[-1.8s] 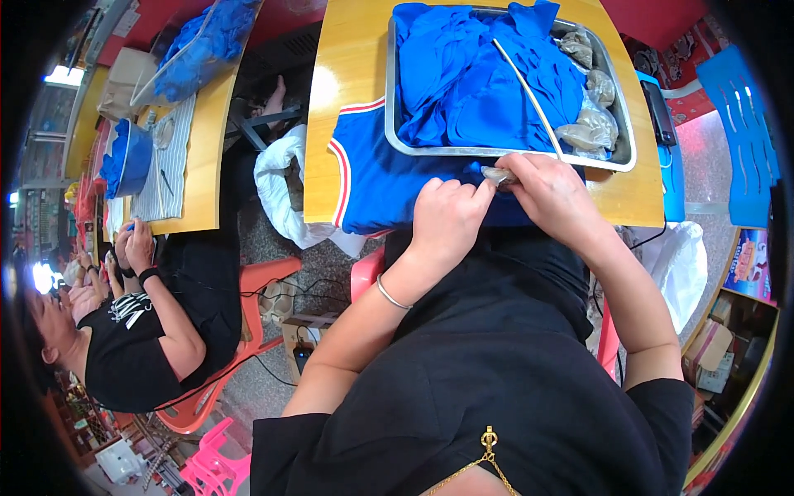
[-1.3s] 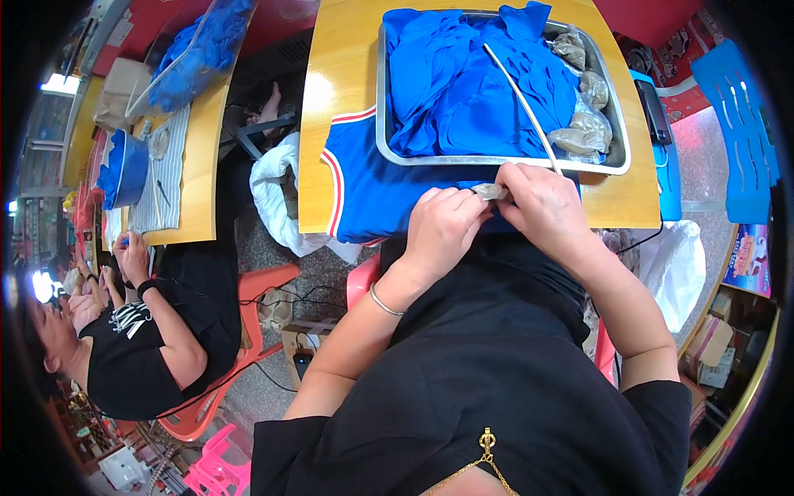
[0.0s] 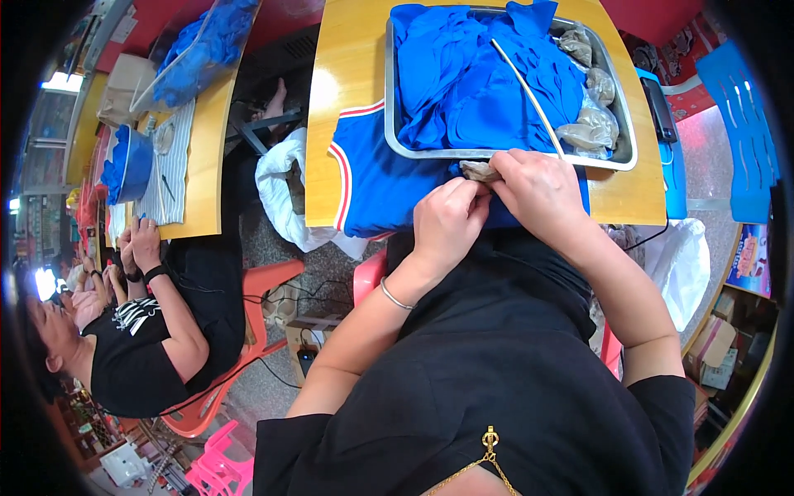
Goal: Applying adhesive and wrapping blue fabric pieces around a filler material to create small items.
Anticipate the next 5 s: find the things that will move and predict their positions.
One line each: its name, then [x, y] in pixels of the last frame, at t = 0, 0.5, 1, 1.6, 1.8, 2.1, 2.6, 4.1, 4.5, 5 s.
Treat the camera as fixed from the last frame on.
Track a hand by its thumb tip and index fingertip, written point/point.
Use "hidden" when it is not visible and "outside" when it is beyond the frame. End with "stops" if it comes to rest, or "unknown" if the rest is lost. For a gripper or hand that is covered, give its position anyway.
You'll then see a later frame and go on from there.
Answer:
small blue fabric pouch: [455, 170] [467, 183] [475, 183] [479, 205] [479, 207] [486, 201] [496, 199] [496, 198] [493, 203] [505, 195]
small plastic bag of brown filler: [479, 171] [489, 192] [484, 197] [494, 202] [495, 204] [498, 209] [503, 213] hidden [497, 208] [499, 200]
left hand: [487, 195]/[482, 192] [480, 202]/[479, 197] [467, 196]/[470, 186] [482, 203]/[483, 195] [482, 206]/[480, 201] [482, 204]/[476, 197] [488, 197]/[485, 193] [489, 199]/[489, 193] [485, 207]/[485, 202] [500, 197]/[496, 191]
right hand: [501, 178]/[510, 171] [514, 195]/[513, 182] [505, 200]/[500, 191] [513, 206]/[514, 198] [513, 211]/[513, 204] [518, 214]/[512, 207] [522, 209]/[512, 201] [514, 195]/[514, 189] [514, 205]/[513, 198] [525, 194]/[523, 187]

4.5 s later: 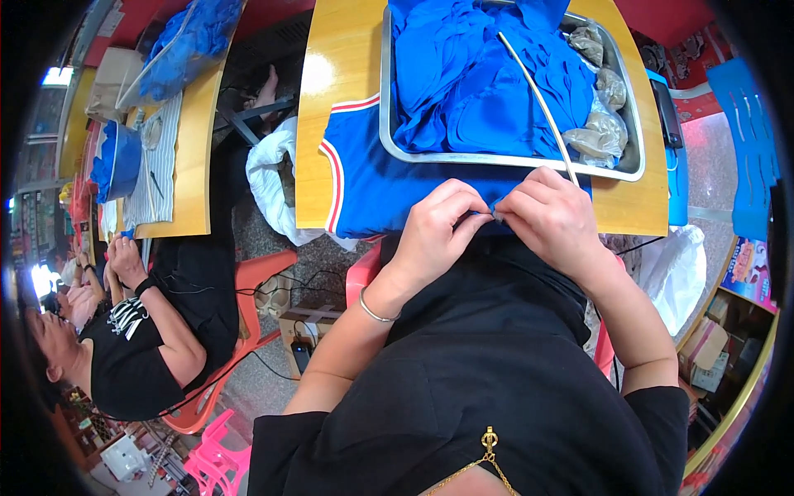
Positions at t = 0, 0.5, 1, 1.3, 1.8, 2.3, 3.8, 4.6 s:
small blue fabric pouch: [493, 211] [505, 204] [497, 207] [496, 213] [519, 216] [508, 214] [477, 182] [470, 181]
small plastic bag of brown filler: [496, 216] [499, 208] [501, 200] [495, 202] [496, 209] [497, 217] [473, 191] [463, 191]
left hand: [484, 214]/[484, 209] [500, 205]/[496, 199] [494, 206]/[489, 202] [490, 213]/[486, 207] [509, 227]/[515, 218] [487, 231]/[496, 221] [470, 201]/[472, 191] [462, 199]/[461, 189]
right hand: [515, 214]/[514, 207] [527, 204]/[525, 198] [524, 214]/[518, 202] [521, 218]/[516, 202] [531, 219]/[532, 200] [518, 201]/[521, 196] [494, 198]/[501, 189] [487, 193]/[493, 188]

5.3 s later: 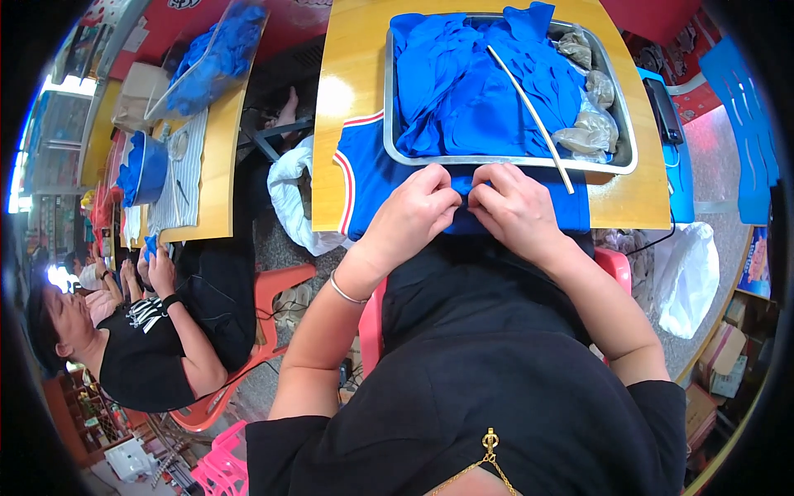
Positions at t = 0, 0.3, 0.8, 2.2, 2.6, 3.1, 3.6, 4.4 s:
small blue fabric pouch: [462, 188] [461, 192] [444, 219] [469, 203] [473, 197] [496, 199] [488, 202] [486, 202]
left hand: [456, 208]/[458, 201] [460, 210]/[460, 200] [457, 226]/[452, 210] [466, 207]/[462, 202] [471, 203]/[467, 200] [493, 202]/[491, 199] [485, 211]/[481, 205] [485, 212]/[482, 206]
right hand: [481, 203]/[486, 197] [482, 207]/[486, 200] [494, 215]/[485, 200] [491, 207]/[488, 200] [490, 198]/[492, 193] [518, 202]/[516, 197] [508, 199]/[507, 189] [504, 203]/[505, 197]

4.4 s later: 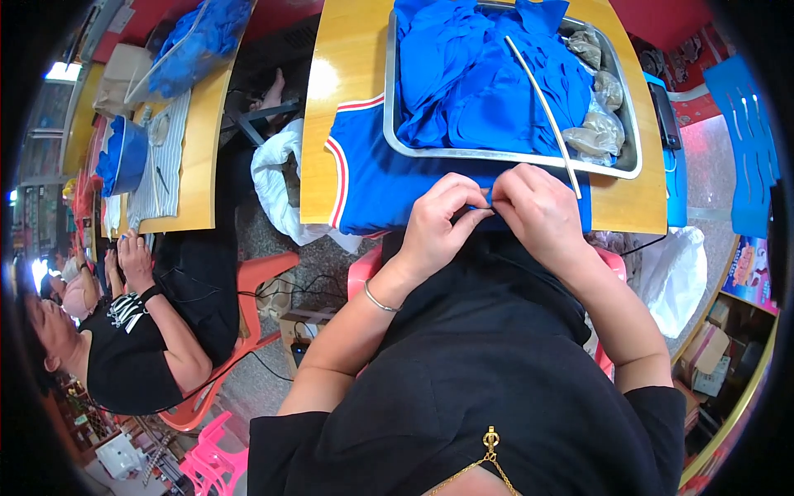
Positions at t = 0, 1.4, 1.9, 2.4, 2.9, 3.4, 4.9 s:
small blue fabric pouch: [489, 200] [484, 205] [492, 195] [496, 195] [504, 203] [514, 183] [501, 117]
small plastic bag of brown filler: hidden [499, 205] [496, 203] [494, 201] [491, 199] [533, 189] [515, 111]
left hand: [487, 209]/[485, 204] [487, 211]/[495, 183] [492, 211]/[503, 200] [494, 216]/[507, 198] [492, 214]/[497, 196] [513, 192]/[523, 152] [506, 128]/[497, 105]
right hand: [507, 201]/[510, 195] [516, 214]/[516, 198] [527, 212]/[526, 197] [532, 204]/[529, 197] [522, 209]/[528, 193] [546, 191]/[566, 182] [533, 153]/[538, 119]

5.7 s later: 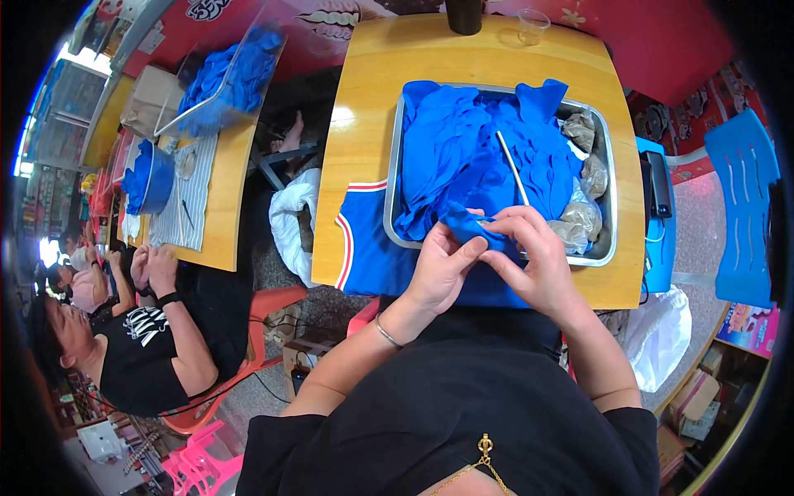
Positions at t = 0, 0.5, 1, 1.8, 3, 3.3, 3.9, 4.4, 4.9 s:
small blue fabric pouch: [471, 229] [511, 213] [492, 233] [489, 227] [492, 254] [495, 225] [591, 224] [651, 308] [508, 221]
small plastic bag of brown filler: [479, 217] hidden hidden [504, 219] hidden hidden hidden hidden [522, 210]
left hand: [485, 235]/[480, 209] [459, 205]/[486, 187] [416, 174]/[502, 153] [498, 238]/[489, 202] [425, 174]/[509, 167] [500, 226]/[512, 205] [429, 180]/[498, 162] [440, 173]/[534, 170] [514, 230]/[508, 196]
right hand: [496, 252]/[496, 225] [529, 211]/[541, 196] [548, 247]/[545, 210] [531, 233]/[522, 222] [541, 250]/[554, 222] [507, 220]/[516, 187] [622, 177]/[606, 175] [574, 238]/[577, 187] [548, 217]/[535, 201]

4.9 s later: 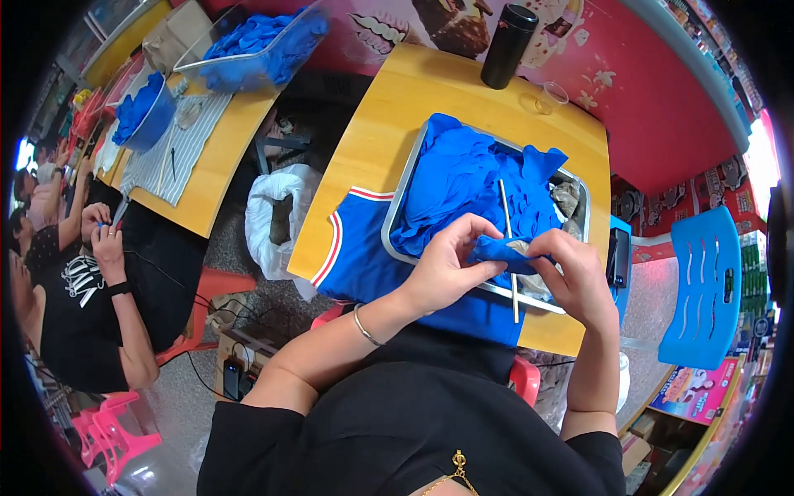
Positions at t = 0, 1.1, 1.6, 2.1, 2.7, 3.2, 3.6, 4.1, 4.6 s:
small blue fabric pouch: [502, 253] [517, 248] [521, 280] [525, 259] [524, 252] [656, 333] [516, 255] [496, 218] [499, 258]
small plastic bag of brown filler: [516, 247] hidden hidden [538, 243] hidden hidden hidden hidden hidden
left hand: [506, 262]/[507, 233] [505, 239]/[510, 221] [453, 190]/[526, 202] [489, 204]/[542, 228] [531, 256]/[524, 228] [462, 183]/[533, 205] [487, 201]/[542, 224] [497, 218]/[506, 208] [443, 201]/[511, 209]
right hand: [536, 257]/[530, 241] [522, 270]/[539, 254] [620, 328]/[616, 309] [546, 259]/[553, 227] [510, 279]/[530, 221] [620, 292]/[611, 267] [522, 253]/[539, 228] [502, 245]/[519, 213] [544, 269]/[550, 225]

